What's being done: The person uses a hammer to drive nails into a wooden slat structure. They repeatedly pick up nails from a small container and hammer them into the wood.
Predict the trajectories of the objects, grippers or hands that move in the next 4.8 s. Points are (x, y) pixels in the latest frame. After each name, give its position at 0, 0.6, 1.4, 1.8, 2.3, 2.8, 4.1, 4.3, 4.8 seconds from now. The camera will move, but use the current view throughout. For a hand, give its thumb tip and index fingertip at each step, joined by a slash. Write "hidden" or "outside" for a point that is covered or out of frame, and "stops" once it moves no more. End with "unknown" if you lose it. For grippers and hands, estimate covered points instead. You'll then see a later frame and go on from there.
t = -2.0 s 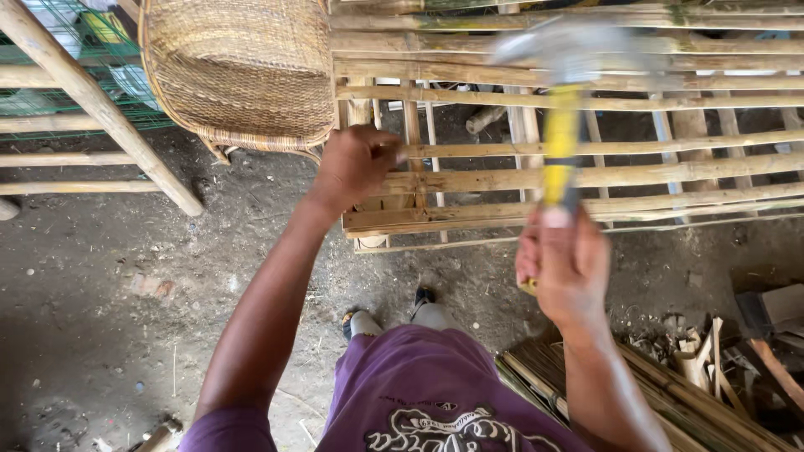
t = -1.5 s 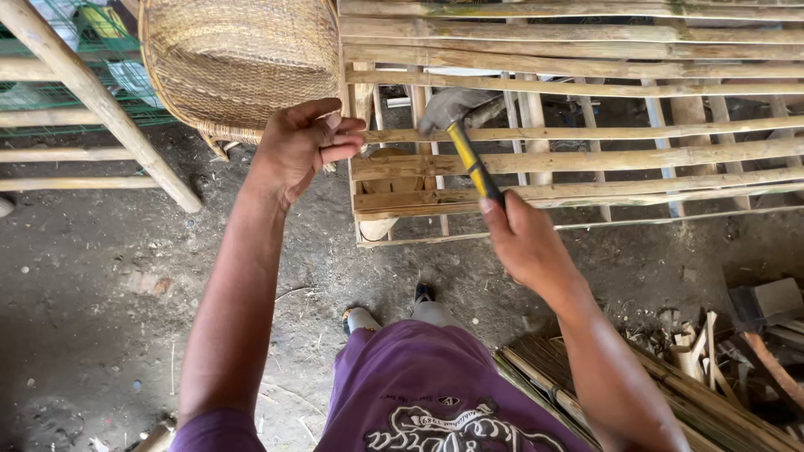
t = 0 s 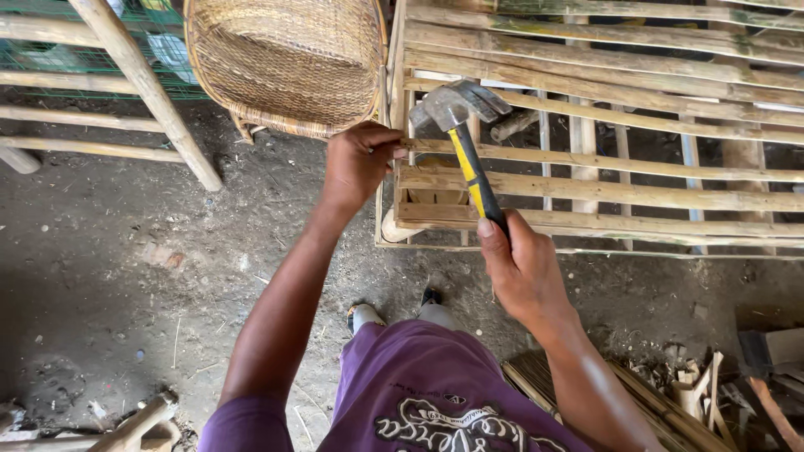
claw hammer with yellow and black handle: (472, 171) (500, 176) (669, 206) outside outside outside (749, 211) outside (754, 212)
left hand: (399, 143)/(403, 135) (375, 145)/(374, 128) (580, 131)/(606, 114) outside outside outside (640, 166)/(639, 160) (639, 169)/(637, 163) (620, 181)/(632, 163)
right hand: (486, 229)/(490, 242) (484, 211)/(483, 217) (667, 260)/(633, 274) outside outside outside (782, 270)/(763, 281) outside/(787, 274) (778, 270)/(764, 278)

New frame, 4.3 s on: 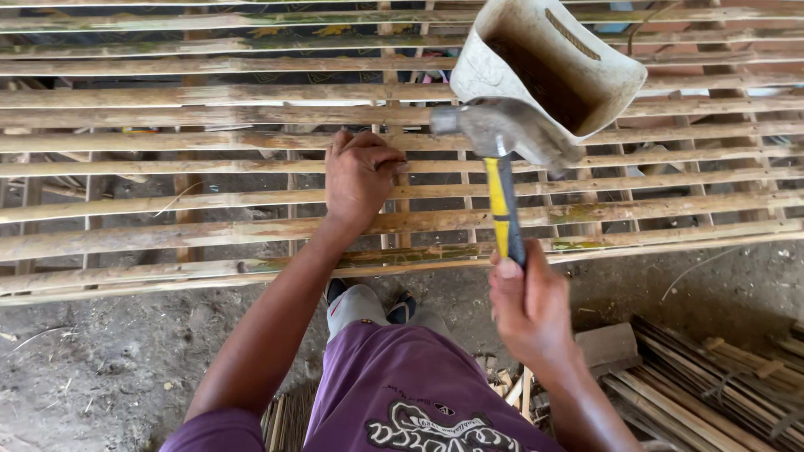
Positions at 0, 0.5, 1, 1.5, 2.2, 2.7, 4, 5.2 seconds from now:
claw hammer with yellow and black handle: (502, 207) (481, 206) (464, 188) (531, 176) (642, 157) (669, 162) (382, 218) (365, 189)
left hand: (403, 165)/(400, 159) (390, 176)/(396, 158) (387, 172)/(392, 158) (384, 170)/(388, 161) (572, 66)/(573, 65) (549, 113)/(546, 107) (266, 179)/(269, 173) (314, 159)/(313, 156)
right hand: (495, 254)/(491, 262) (493, 259)/(492, 267) (484, 241)/(494, 251) (514, 230)/(510, 212) (629, 202)/(591, 217) (659, 198)/(617, 208) (405, 261)/(425, 263) (385, 244)/(400, 260)

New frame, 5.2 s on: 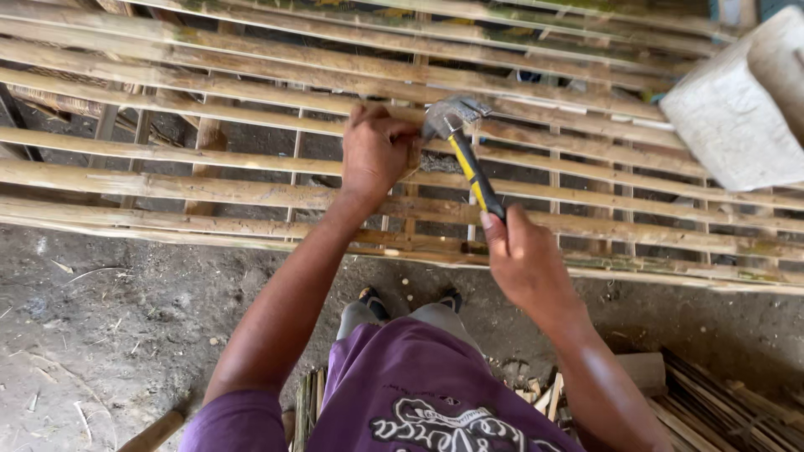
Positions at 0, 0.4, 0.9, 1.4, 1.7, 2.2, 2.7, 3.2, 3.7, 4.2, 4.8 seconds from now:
claw hammer with yellow and black handle: (472, 173) (493, 197) (528, 183) (667, 149) (524, 154) (577, 177) (776, 213) (761, 204) (735, 197) (405, 210) (350, 201)
left hand: (416, 139)/(416, 136) (394, 150)/(393, 144) (397, 138)/(399, 133) (398, 142)/(398, 135) (398, 143)/(399, 139) (398, 127)/(401, 123) (725, 108)/(724, 113) (675, 162)/(662, 149) (692, 74)/(670, 67) (276, 196)/(276, 206) (271, 185)/(275, 179)
right hand: (486, 229)/(493, 247) (506, 243)/(516, 261) (541, 250)/(532, 267) (583, 205)/(555, 203) (529, 209)/(528, 221) (587, 225)/(571, 247) (750, 252)/(703, 258) (742, 241)/(697, 246) (724, 242)/(670, 251) (428, 255)/(428, 267) (375, 249)/(383, 262)

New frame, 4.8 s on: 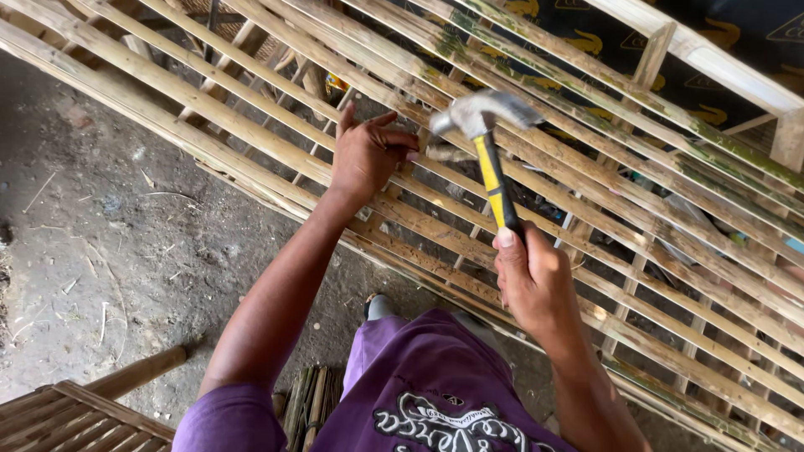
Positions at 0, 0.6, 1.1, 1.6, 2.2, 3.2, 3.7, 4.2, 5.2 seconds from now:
claw hammer with yellow and black handle: (495, 188) (512, 191) (578, 160) (472, 182) outside outside (582, 243) (362, 189) (361, 167)
left hand: (414, 153)/(421, 149) (400, 149)/(402, 148) (399, 142)/(407, 143) (396, 140)/(398, 142) (744, 229)/(740, 232) outside (497, 155)/(502, 144) (256, 119)/(257, 109) (257, 121)/(262, 120)
right hand: (504, 238)/(498, 253) (525, 247)/(521, 261) (562, 216)/(543, 222) (487, 216)/(497, 226) (788, 362)/(733, 354) outside (582, 292)/(553, 303) (379, 231)/(396, 243) (377, 215)/(391, 233)

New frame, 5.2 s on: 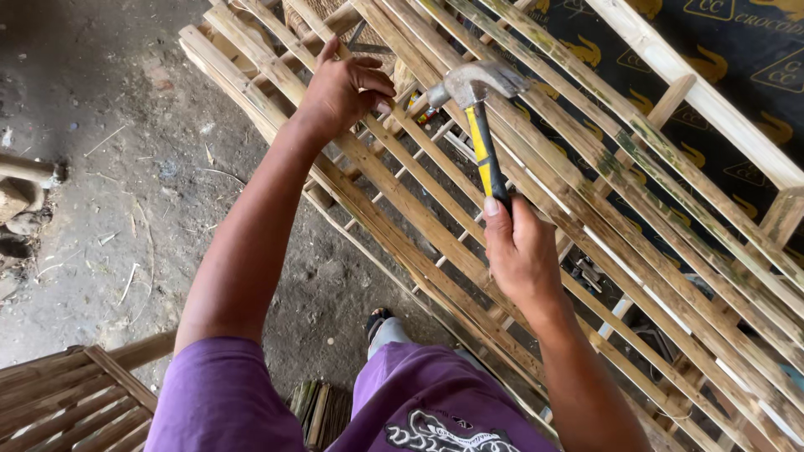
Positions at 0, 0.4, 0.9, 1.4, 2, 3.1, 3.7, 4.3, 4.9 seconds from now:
claw hammer with yellow and black handle: (486, 158) (454, 141) (508, 116) (599, 190) outside outside outside outside outside
left hand: (386, 98)/(393, 98) (389, 98)/(394, 96) (384, 91)/(395, 92) (427, 74)/(439, 65) outside outside outside outside (724, 351)/(727, 357)
right hand: (492, 205)/(493, 227) (465, 179)/(478, 207) (504, 167)/(494, 187) (605, 249)/(585, 270) outside outside outside outside (778, 408)/(769, 406)

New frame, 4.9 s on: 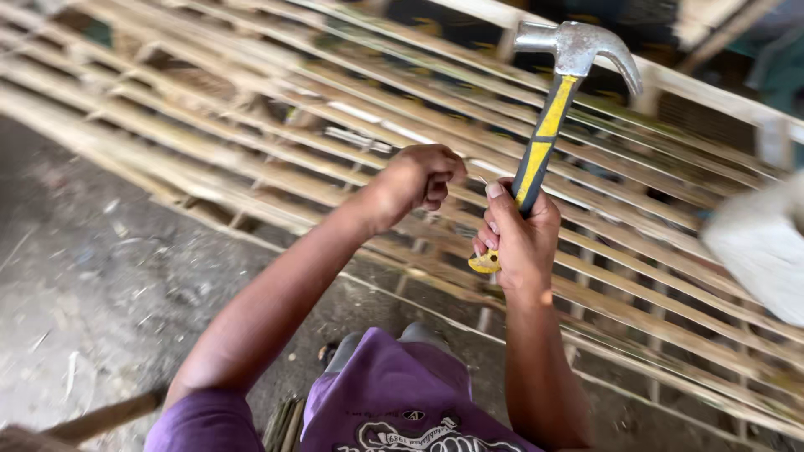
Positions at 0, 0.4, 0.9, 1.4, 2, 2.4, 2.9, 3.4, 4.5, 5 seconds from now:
claw hammer with yellow and black handle: (541, 143) (430, 158) (364, 154) (385, 178) (383, 175) (383, 173) (385, 186) (380, 141) (405, 157) (349, 126)
left hand: (457, 165)/(465, 170) (408, 225)/(409, 214) (343, 195)/(349, 190) (353, 123)/(356, 125) (352, 122)/(357, 127) (356, 127)/(357, 126) (330, 110)/(334, 112) (338, 104)/(335, 111) (308, 72)/(321, 65) (284, 51)/(298, 47)
right hand: (492, 186)/(494, 190) (413, 216)/(416, 218) (357, 211)/(365, 218) (376, 215)/(386, 238) (372, 220)/(370, 242) (374, 218)/(381, 239) (374, 225)/(375, 249) (365, 189)/(359, 209) (385, 201)/(389, 219) (340, 170)/(347, 193)

